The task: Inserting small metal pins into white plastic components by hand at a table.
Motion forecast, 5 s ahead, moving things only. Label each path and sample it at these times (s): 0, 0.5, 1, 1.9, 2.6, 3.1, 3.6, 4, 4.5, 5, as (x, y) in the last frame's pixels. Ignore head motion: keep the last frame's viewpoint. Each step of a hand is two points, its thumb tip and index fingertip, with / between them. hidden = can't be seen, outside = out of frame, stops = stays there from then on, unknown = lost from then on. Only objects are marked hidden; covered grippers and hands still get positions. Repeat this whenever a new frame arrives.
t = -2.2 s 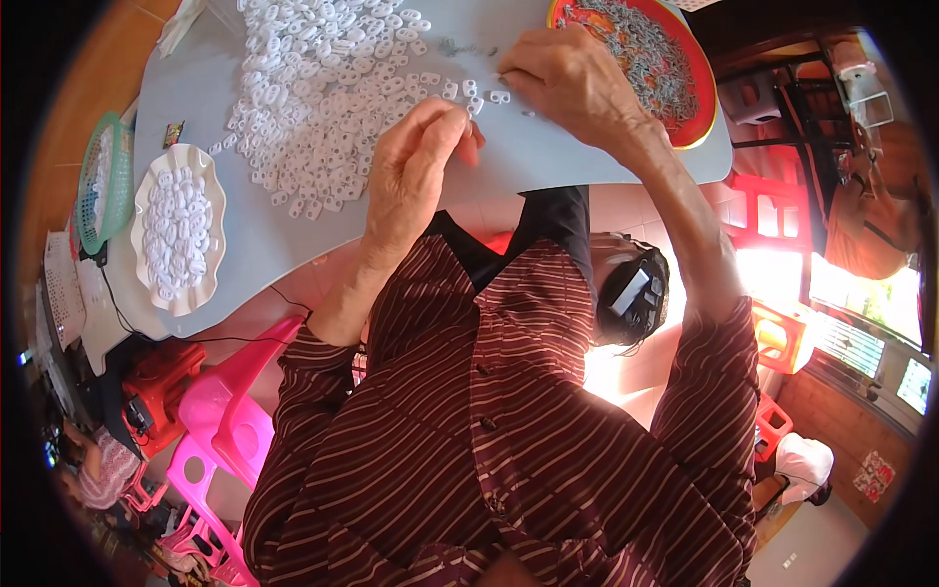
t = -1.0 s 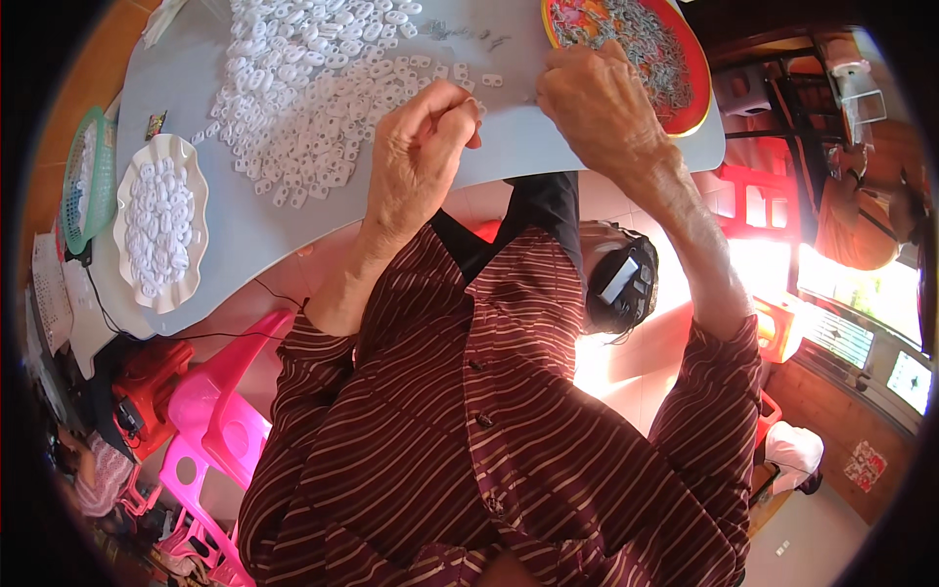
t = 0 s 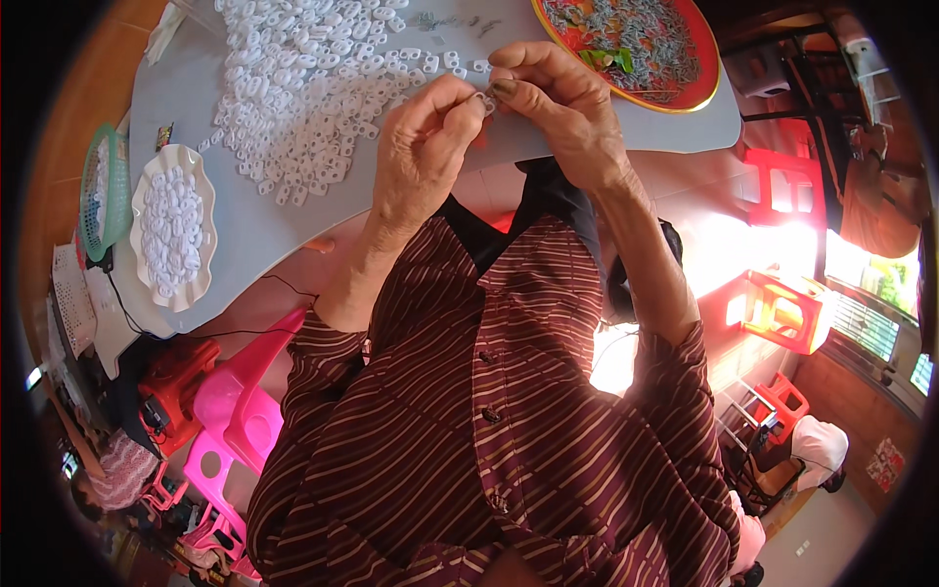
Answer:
white plastic base plate with two holes: (484, 103) (492, 101) (501, 102) (506, 87) (513, 84) (495, 89) (508, 70) (512, 67) (504, 72) (490, 81)
white oval plastic cover: hidden hidden hidden hidden hidden hidden (440, 23) (498, 53) (497, 47) (496, 67)
left hand: (477, 105)/(475, 116) (485, 101)/(483, 110) (496, 110)/(492, 110) (441, 80)/(441, 68) outside outside (440, 28)/(440, 14) (482, 47)/(497, 47) (481, 40)/(494, 54) (489, 59)/(483, 76)
right hand: (507, 85)/(496, 62) (510, 87)/(500, 73) (501, 86)/(500, 94) (506, 88)/(500, 84) (508, 88)/(502, 83) (497, 91)/(493, 84) (516, 71)/(504, 71) (523, 64)/(512, 58) (517, 70)/(517, 42) (505, 81)/(504, 53)

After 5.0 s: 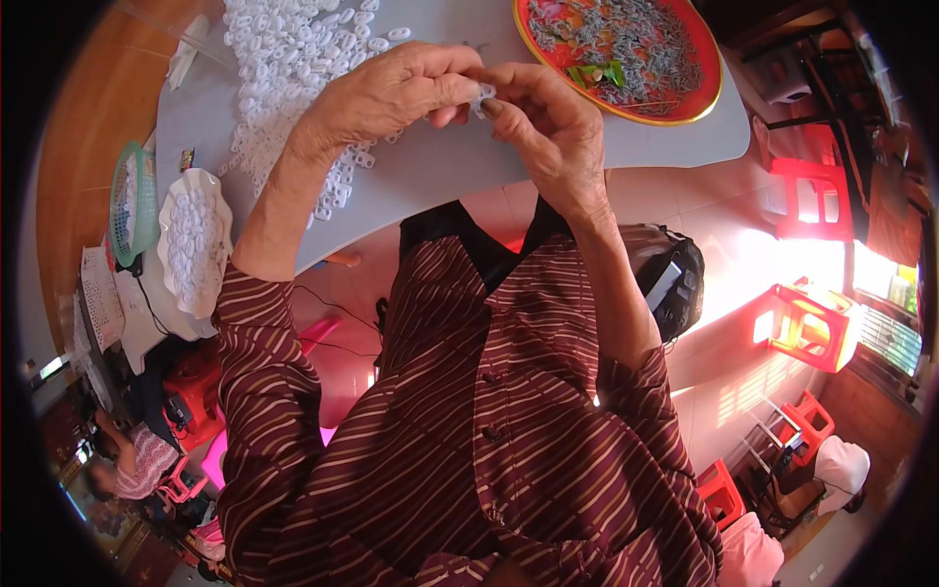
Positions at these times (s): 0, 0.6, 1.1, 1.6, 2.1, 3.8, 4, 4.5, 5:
left hand: (476, 85)/(475, 102) (477, 75)/(471, 87) (484, 84)/(484, 89) (479, 87)/(476, 104) (444, 59)/(469, 72) (399, 88)/(428, 95) (398, 87)/(430, 95) (389, 80)/(425, 93) (395, 69)/(413, 94)
right hand: (493, 106)/(492, 78) (471, 122)/(488, 75) (481, 114)/(496, 91) (490, 108)/(496, 97) outside (412, 12)/(409, 7) (398, 32)/(396, 29) (405, 48)/(406, 40) (418, 66)/(412, 60)

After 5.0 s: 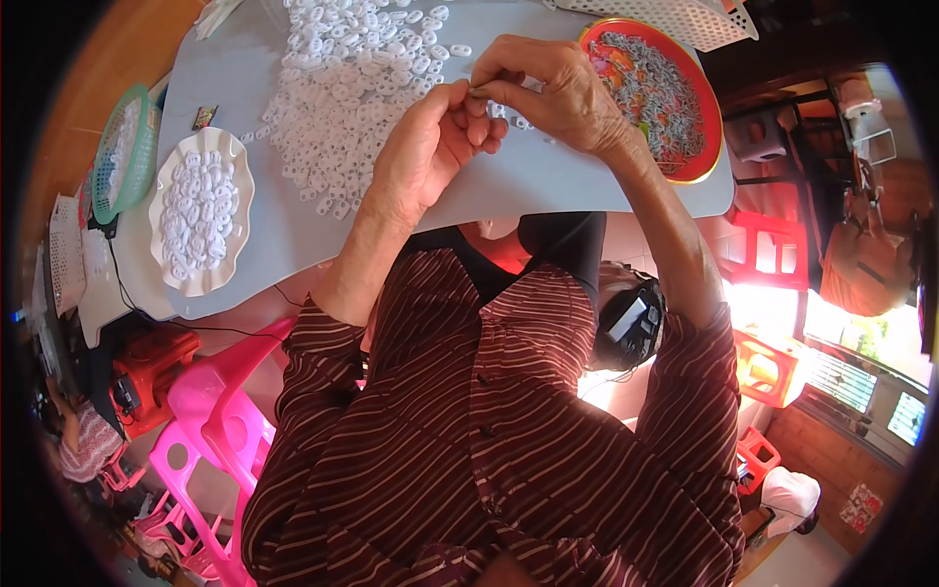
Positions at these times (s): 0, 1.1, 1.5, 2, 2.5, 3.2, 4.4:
white plastic base plate with two holes: hidden (472, 91) (471, 93) (476, 97) (517, 130) stops
left hand: (460, 82)/(473, 111) (473, 92)/(487, 103) (469, 93)/(481, 101) (475, 96)/(490, 106) (512, 127)/(517, 138) (520, 126)/(518, 132) (520, 138)/(518, 147)
right hand: (490, 87)/(485, 80) (494, 88)/(489, 85) (527, 40)/(530, 39) (509, 46)/(511, 46) (538, 132)/(533, 118) (539, 124)/(541, 100) (539, 120)/(532, 124)

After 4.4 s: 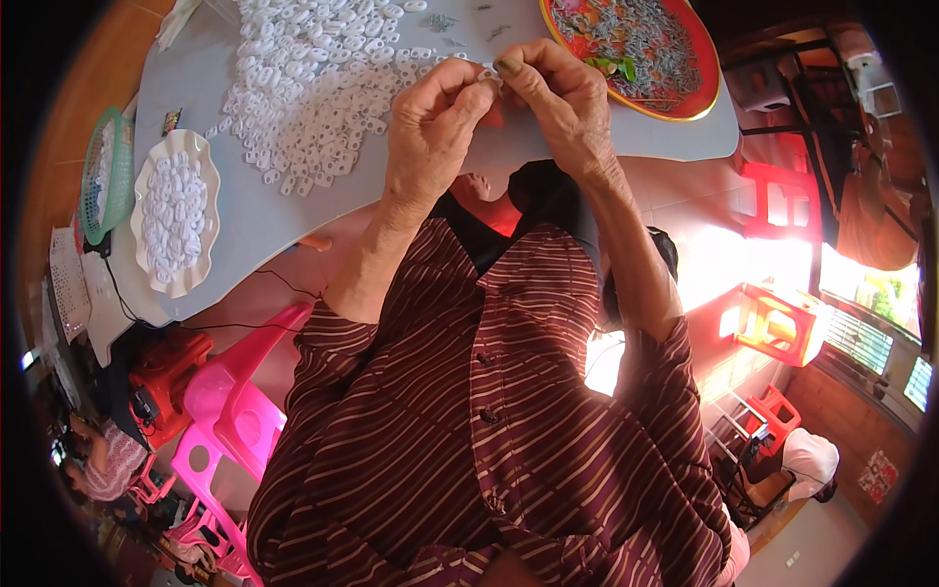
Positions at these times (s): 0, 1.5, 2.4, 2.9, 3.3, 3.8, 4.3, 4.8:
white plastic base plate with two holes: (490, 76) (500, 64) (503, 64) (502, 69) (505, 64) (504, 58) (503, 67) (501, 74)
white oval plastic cover: hidden (444, 8) (510, 47) (510, 48) (509, 46) (506, 45) (504, 53) (503, 64)
left hand: (489, 86)/(489, 96) (441, 4)/(446, 13) (498, 35)/(501, 31) (499, 40)/(490, 52) (498, 42)/(493, 50) (501, 42)/(488, 47) (494, 45)/(483, 57) (484, 63)/(485, 56)
right hand: (507, 63)/(502, 71) (507, 65)/(499, 57) (513, 62)/(520, 35) (514, 66)/(521, 40) (517, 63)/(526, 36) (511, 68)/(517, 38) (487, 77)/(502, 42) (484, 83)/(501, 57)

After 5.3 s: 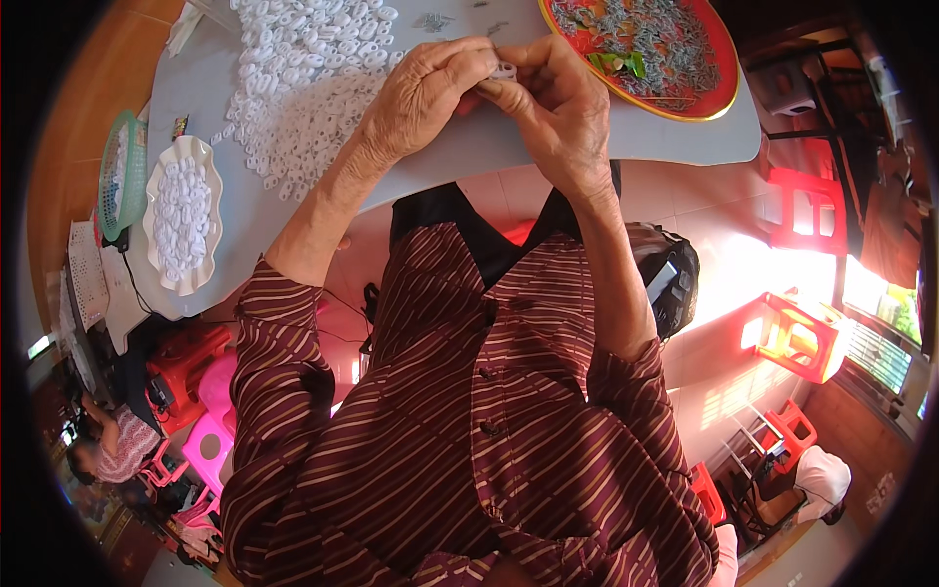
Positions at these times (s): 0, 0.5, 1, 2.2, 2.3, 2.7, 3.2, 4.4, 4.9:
left hand: (483, 80)/(492, 63) (490, 60)/(485, 68) (490, 63)/(490, 75) (473, 128)/(474, 124) (474, 128)/(476, 123) (476, 132)/(476, 117) (461, 121)/(464, 122) (463, 119)/(467, 120) (461, 115)/(459, 114)
right hand: (484, 83)/(504, 63) (496, 77)/(503, 66) outside outside outside (302, 59)/(313, 52) outside (433, 4)/(426, 1) (510, 34)/(507, 32)

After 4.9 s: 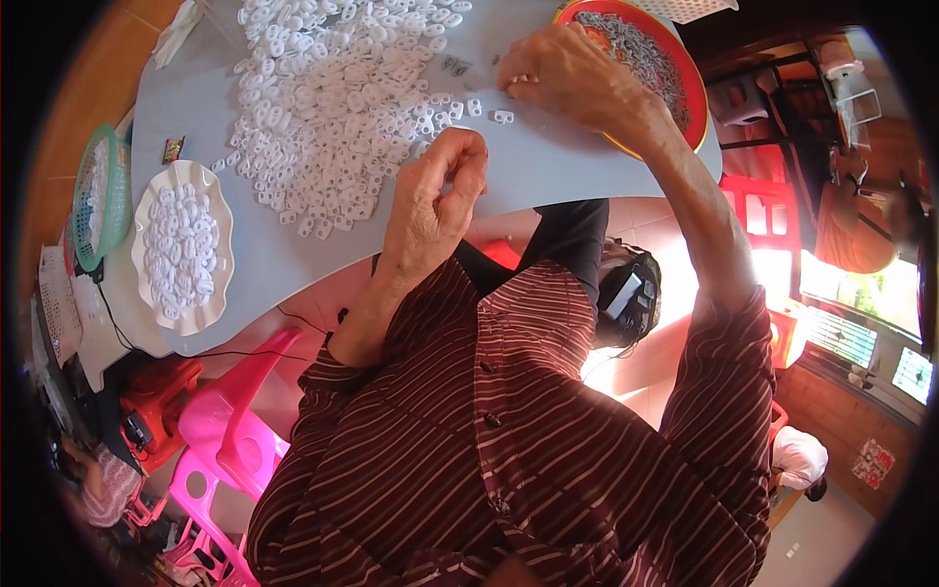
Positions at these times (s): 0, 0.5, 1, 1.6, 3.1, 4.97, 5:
white plastic base plate with two holes: hidden hidden (509, 117) (508, 115) (499, 142) (504, 130) (504, 130)
left hand: (480, 160)/(477, 158) (482, 157)/(483, 157) (492, 118)/(501, 102) (493, 115)/(508, 112) (500, 148)/(491, 155) (422, 50)/(408, 52) (420, 53)/(407, 53)
right hand: (518, 81)/(513, 77) (515, 89)/(520, 90) (531, 132)/(529, 115) (525, 110)/(524, 88) (510, 131)/(507, 129) stops

